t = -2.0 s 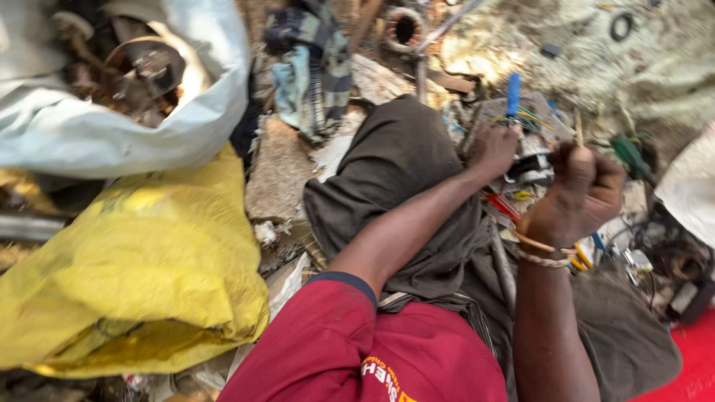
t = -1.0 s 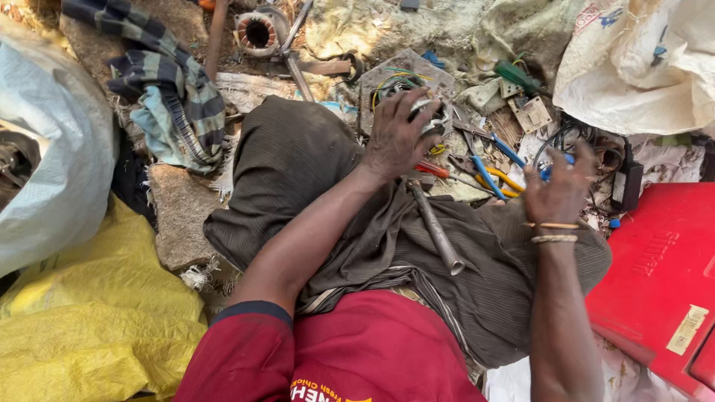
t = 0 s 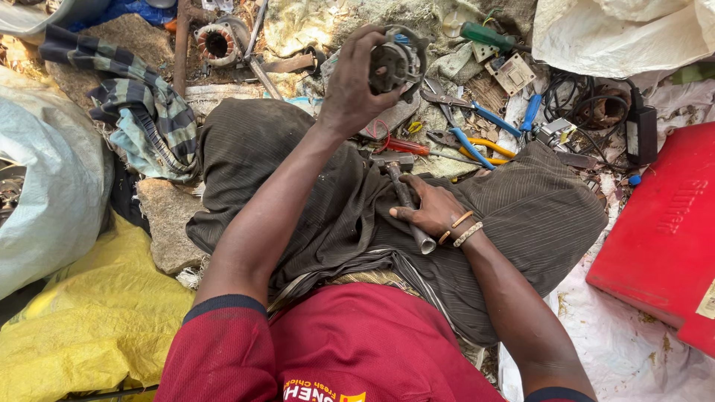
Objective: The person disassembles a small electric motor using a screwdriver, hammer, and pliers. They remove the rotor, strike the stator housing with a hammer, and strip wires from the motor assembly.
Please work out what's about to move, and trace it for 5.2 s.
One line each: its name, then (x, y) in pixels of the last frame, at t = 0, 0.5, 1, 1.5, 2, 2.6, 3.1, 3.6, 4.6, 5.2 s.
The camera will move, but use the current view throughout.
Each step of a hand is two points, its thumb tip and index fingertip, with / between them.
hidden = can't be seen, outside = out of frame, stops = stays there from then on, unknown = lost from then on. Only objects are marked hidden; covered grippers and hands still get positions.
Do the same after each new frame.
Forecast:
steel-handled hammer: (407, 201) (412, 201) (415, 202) (438, 159) (380, 121) (405, 128) (407, 135) (420, 156) (412, 202) (409, 205)
round metal motor housing: (393, 63) (303, 52) (306, 59) (350, 67) (338, 66) (335, 61) (341, 63) (326, 49) (369, 87) (369, 87)
left hand: (400, 96)/(379, 42) (330, 56)/(294, 50) (343, 63)/(280, 53) (381, 88)/(343, 46) (377, 82)/(343, 45) (379, 85)/(336, 48) (378, 92)/(339, 51) (367, 71)/(320, 42) (389, 104)/(374, 66) outside/(342, 17)
right hand: (392, 214)/(404, 176) (405, 211)/(417, 181) (400, 184)/(410, 177) (440, 180)/(468, 145) (389, 136)/(393, 131) (410, 152)/(423, 147) (406, 158)/(414, 165) (420, 172)/(428, 173) (411, 191)/(405, 197) (406, 195)/(403, 200)

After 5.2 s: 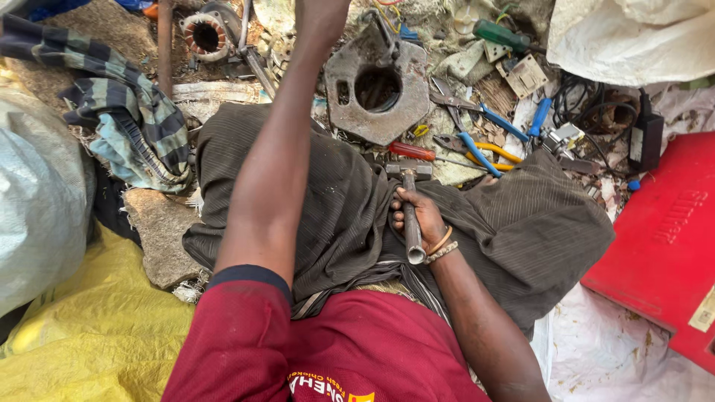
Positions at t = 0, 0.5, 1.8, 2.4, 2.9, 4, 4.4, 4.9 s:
steel-handled hammer: (410, 207) (411, 207) (407, 201) (407, 201) (407, 201) (412, 214) (418, 210) (559, 157)
steel chisel: (260, 74) hidden hidden (276, 70) (290, 55) (385, 40) (398, 50) (407, 64)
left hand: outside (280, 10)/(258, 3) (269, 68)/(225, 43) (272, 50)/(234, 22) (283, 34)/(298, 29) (412, 60)/(410, 28) (422, 69)/(413, 30) (429, 77)/(432, 60)
right hand: (404, 191)/(400, 195) (404, 190)/(399, 194) (384, 204)/(404, 189) (370, 381)/(383, 358) (388, 126)/(416, 104) (415, 189)/(441, 181) (431, 213)/(436, 201) (504, 188)/(544, 167)

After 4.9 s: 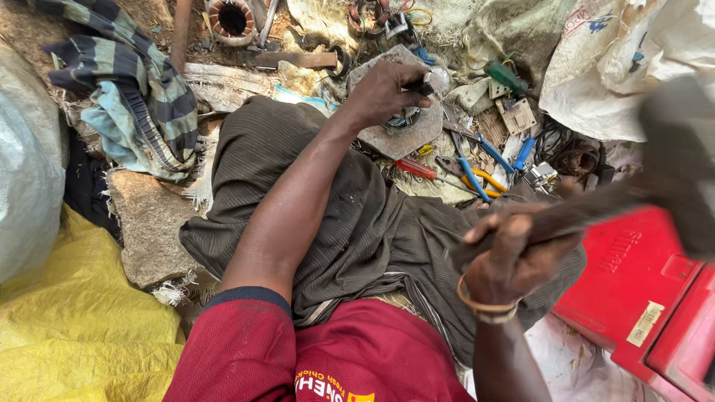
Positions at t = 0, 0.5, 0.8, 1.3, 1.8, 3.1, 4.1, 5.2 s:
steel-handled hammer: (614, 199) (498, 171) (500, 181) (624, 157) (519, 142) (460, 216) (415, 229) (415, 229)
round metal motor housing: (400, 114) (400, 114) (400, 114) (400, 114) (400, 114) (400, 114) (419, 103) hidden
steel chisel: (425, 87) (410, 56) (424, 67) (418, 66) (408, 55) (383, 38) (324, 69) (324, 69)
left hand: (430, 100)/(434, 86) (422, 73)/(422, 65) (432, 81)/(430, 71) (424, 84)/(424, 75) (420, 71)/(423, 54) (387, 58)/(381, 49) (391, 74)/(417, 75) (287, 4)/(308, 1)
right hand: (514, 214)/(550, 200) (462, 200)/(473, 184) (466, 210)/(475, 195) (561, 179)/(586, 144) (490, 184)/(489, 175) (451, 221)/(443, 225) (450, 171)/(465, 146) unknown

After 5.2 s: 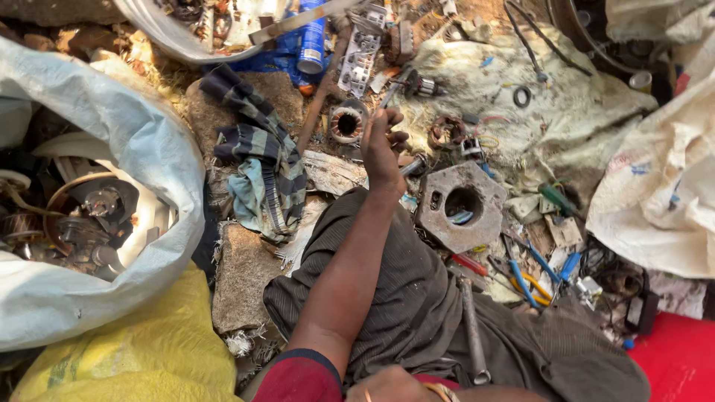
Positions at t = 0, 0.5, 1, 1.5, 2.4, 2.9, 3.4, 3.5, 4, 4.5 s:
motor stator with colored wires: (447, 132) (447, 132) (447, 132) (447, 132) (447, 132) (454, 138) (483, 137) (492, 158) (505, 223) (453, 235)
left hand: (379, 114)/(393, 113) (358, 112)/(375, 112) (333, 110)/(357, 110) (330, 115)/(356, 110) (361, 119)/(386, 110) (351, 120)/(377, 114) (419, 124)/(428, 126) (460, 145)/(457, 137) (439, 198)/(444, 190) (433, 259)/(458, 201)

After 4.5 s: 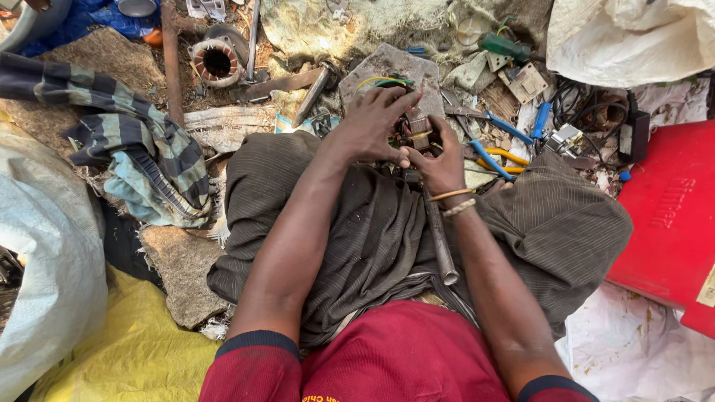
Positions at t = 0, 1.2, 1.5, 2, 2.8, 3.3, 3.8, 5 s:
steel-handled hammer: (436, 227) (455, 156) (533, 164) (546, 167) (504, 163) (494, 155) (478, 148) (477, 173)
motor stator with colored wires: (414, 134) (408, 117) (407, 118) (406, 117) (405, 123) (412, 126) stops
left hand: (402, 168)/(408, 94) (403, 153)/(405, 90) (404, 154)/(406, 90) (405, 153)/(407, 89) (404, 157)/(404, 99) (409, 160)/(412, 102) (410, 166)/(414, 104) (427, 148)/(401, 109)
right hand: (404, 152)/(432, 121) (438, 180)/(473, 144) (480, 196)/(510, 166) (504, 193)/(522, 173) (466, 200)/(489, 170) (460, 191)/(484, 160) (450, 182)/(469, 152) (463, 195)/(464, 176)

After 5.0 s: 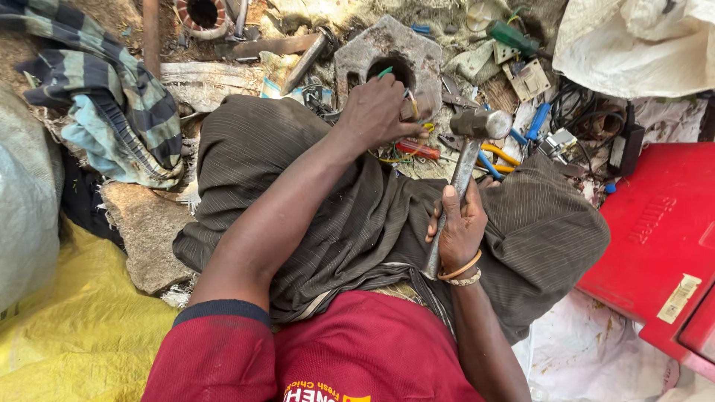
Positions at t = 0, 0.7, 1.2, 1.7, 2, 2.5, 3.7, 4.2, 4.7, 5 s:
steel-handled hammer: (466, 168) (468, 176) (470, 172) (448, 160) (472, 160) (478, 152) (447, 142) (442, 186) (404, 179) (404, 179)
motor stator with colored wires: (409, 109) (416, 107) (413, 109) (408, 107) (410, 104) (409, 111) (401, 105) (397, 109) (391, 111) (389, 121)
left hand: (420, 136)/(399, 92) (405, 135)/(429, 77) (403, 138)/(430, 75) (412, 143)/(413, 79) (413, 137)/(412, 75) (408, 143)/(416, 87) (394, 141)/(407, 76) (396, 117)/(396, 77) (394, 121)/(395, 81) (394, 132)/(399, 89)
right hand: (449, 189)/(453, 169) (448, 204)/(465, 178) (450, 199)/(464, 172) (428, 187)/(446, 161) (442, 188)/(464, 161) (452, 188)/(465, 161) (430, 167)/(437, 146) (443, 189)/(429, 181) (457, 159)/(462, 151) (527, 130)/(543, 125)

